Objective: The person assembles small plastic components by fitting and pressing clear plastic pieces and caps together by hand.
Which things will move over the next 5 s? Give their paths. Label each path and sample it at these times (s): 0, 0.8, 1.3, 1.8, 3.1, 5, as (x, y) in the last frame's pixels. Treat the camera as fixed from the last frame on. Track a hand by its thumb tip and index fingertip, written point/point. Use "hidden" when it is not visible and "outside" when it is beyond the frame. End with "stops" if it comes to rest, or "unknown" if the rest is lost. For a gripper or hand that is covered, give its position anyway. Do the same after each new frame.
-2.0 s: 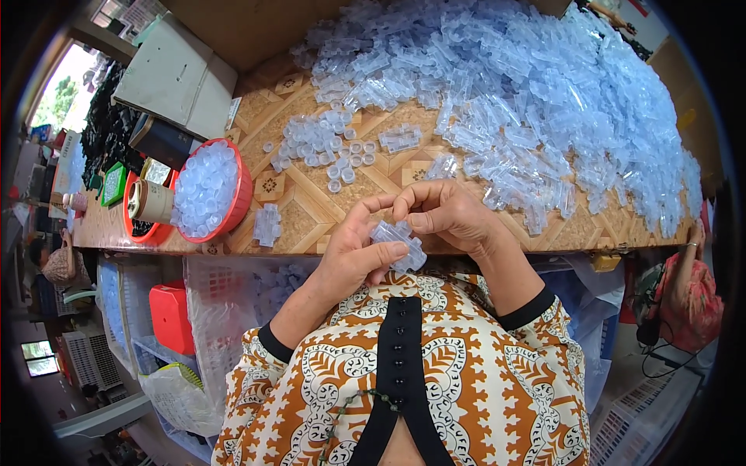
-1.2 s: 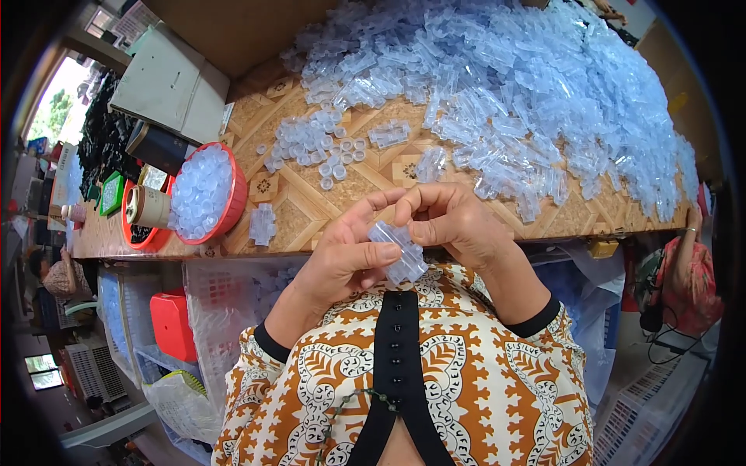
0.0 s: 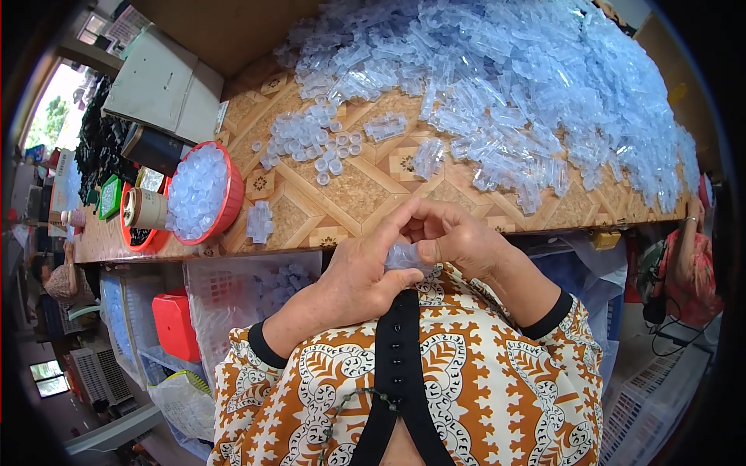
clear plastic assembly: (407, 259) (357, 217) (383, 213) (295, 208) (268, 217) (268, 217)
clear plastic shell piece: (429, 157) (429, 157) (429, 157) (429, 157) (422, 174) (420, 178)
clear plastic shell half: (385, 126) (385, 126) (385, 126) (385, 126) (400, 136) (411, 157)
left hand: (410, 278)/(414, 196) (363, 230)/(348, 186) (389, 237)/(373, 180) (307, 221)/(285, 188) (393, 170)/(393, 139) (424, 178)/(414, 146)
right hand: (415, 254)/(388, 225) (400, 207)/(388, 185) (395, 225)/(382, 182) (438, 196)/(429, 164) (445, 197)/(435, 175) (431, 188)/(431, 157)

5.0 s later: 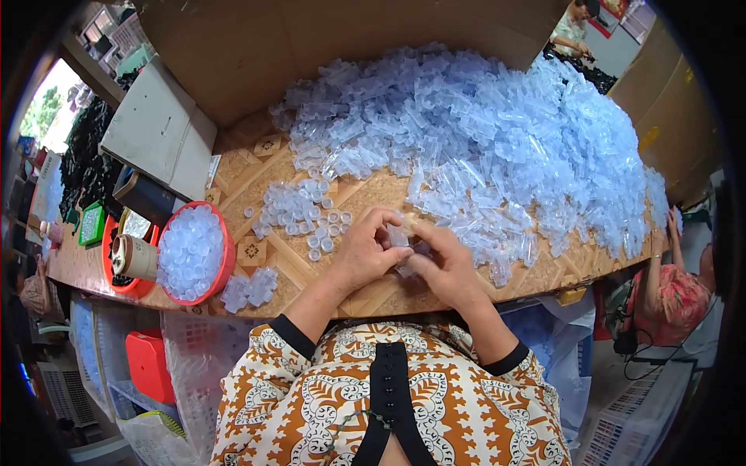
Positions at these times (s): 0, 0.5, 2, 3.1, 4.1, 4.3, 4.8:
clear plastic shell half: (397, 236) (394, 228) (372, 203) (398, 276) (410, 292) stops
clear plastic shell half: hidden (414, 186) (396, 190) (410, 274) (417, 287) stops
left hand: (407, 254)/(400, 224) (409, 246)/(397, 217) (391, 219)/(368, 186) (402, 306)/(396, 256) (407, 324)/(405, 276) stops
right hand: (413, 264)/(415, 235) (420, 199)/(422, 165) (397, 181)/(396, 169) (408, 316)/(412, 243) (410, 321)/(421, 256) stops

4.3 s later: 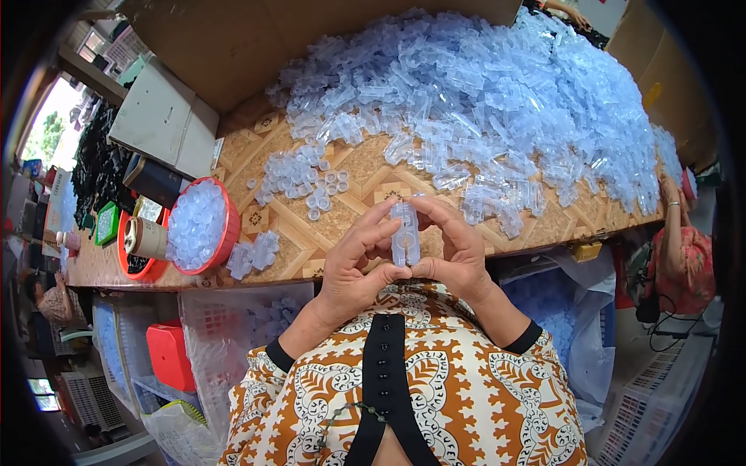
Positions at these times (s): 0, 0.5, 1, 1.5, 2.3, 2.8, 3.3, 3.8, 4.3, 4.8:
clear plastic shell half: (399, 234) (398, 236) (399, 238) (399, 238) (398, 240) (399, 241) (386, 228) (329, 253) (330, 246) (348, 246)
clear plastic shell half: (411, 234) (410, 236) (412, 238) (411, 238) (410, 239) (410, 241) (395, 229) (332, 249) (332, 241) (350, 242)
left hand: (405, 275)/(398, 223) (404, 276)/(398, 226) (405, 279)/(399, 229) (405, 279)/(397, 228) (404, 280)/(399, 234) (401, 274)/(402, 233) (390, 259)/(384, 211) (332, 256)/(327, 235) (332, 254)/(323, 235) (360, 253)/(349, 230)
right hand: (408, 272)/(412, 202) (406, 272)/(412, 206) (407, 273)/(414, 208) (406, 276)/(413, 207) (407, 277)/(411, 209) (407, 278)/(408, 214) (388, 263)/(397, 202) (366, 255)/(346, 228) (363, 197)/(351, 189) (367, 237)/(358, 232)

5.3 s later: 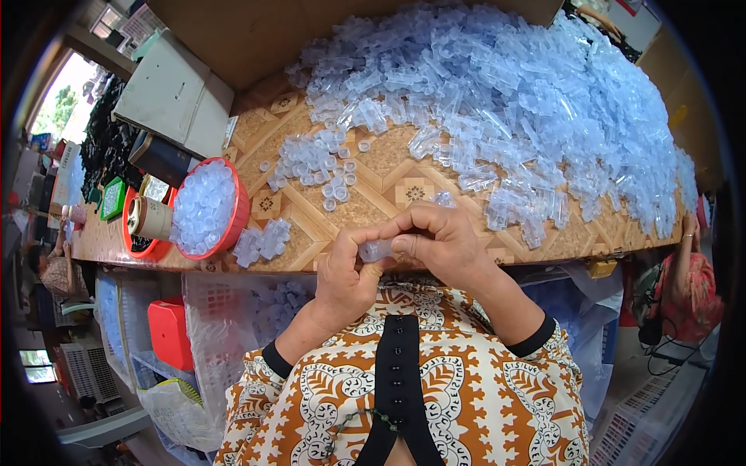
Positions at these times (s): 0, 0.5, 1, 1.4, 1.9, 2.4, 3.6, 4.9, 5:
clear plastic shell half: (375, 250) (389, 258) (393, 268) (389, 257) (294, 224) hidden hidden hidden hidden
clear plastic shell half: (378, 248) (391, 256) (395, 266) (391, 255) (296, 220) hidden hidden hidden hidden
left hand: (389, 257)/(377, 234) (393, 270)/(388, 247) (399, 282)/(398, 259) (401, 272)/(393, 243) (306, 229)/(292, 209) (244, 319)/(230, 302) (379, 140)/(376, 95) (419, 207)/(411, 157) (421, 207)/(413, 157)
right hand: (391, 246)/(383, 236) (400, 255)/(390, 228) (400, 270)/(380, 243) (397, 251)/(379, 233) (410, 234)/(395, 227) (396, 236)/(383, 232) (410, 135)/(405, 119) (462, 175)/(454, 160) (462, 176)/(453, 159)

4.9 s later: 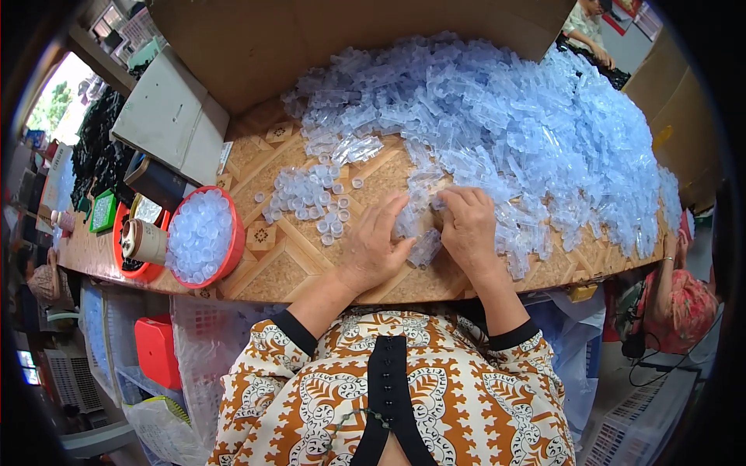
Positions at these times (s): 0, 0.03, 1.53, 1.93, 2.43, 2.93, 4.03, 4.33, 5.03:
clear plastic shell half: (407, 221) (407, 221) (403, 258) (406, 263) (405, 263) (404, 263) (341, 255) (343, 258) (367, 275)
clear plastic shell half: (437, 202) (437, 201) (424, 256) (417, 262) (417, 262) (415, 264) (345, 249) (344, 252) (370, 272)
left hand: (409, 242)/(403, 196) (410, 242)/(405, 195) (407, 295)/(394, 227) (410, 302)/(398, 233) (408, 300)/(401, 237) (403, 297)/(402, 241) (339, 256)/(336, 238) (341, 260)/(334, 241) (374, 280)/(363, 262)
right hand: (450, 212)/(443, 197) (450, 212)/(443, 197) (421, 296)/(422, 218) (411, 305)/(416, 223) (411, 300)/(415, 227) (403, 297)/(415, 231) (368, 194)/(352, 178) (371, 179)/(359, 170) (381, 266)/(372, 263)

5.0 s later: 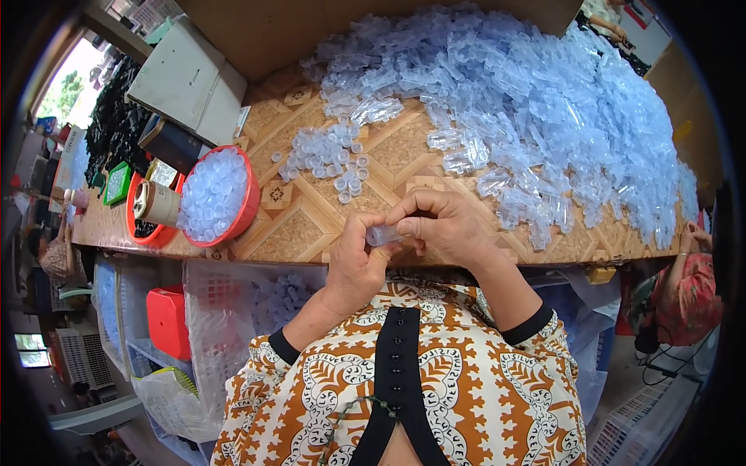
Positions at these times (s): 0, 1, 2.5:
clear plastic shell half: (384, 235) (387, 242) (392, 258)
clear plastic shell half: (387, 232) (390, 239) (395, 255)
left hand: (390, 242)/(380, 221) (397, 251)/(390, 227) (400, 271)/(412, 239)
right hand: (398, 225)/(389, 222) (416, 240)/(405, 229) (400, 256)/(384, 230)

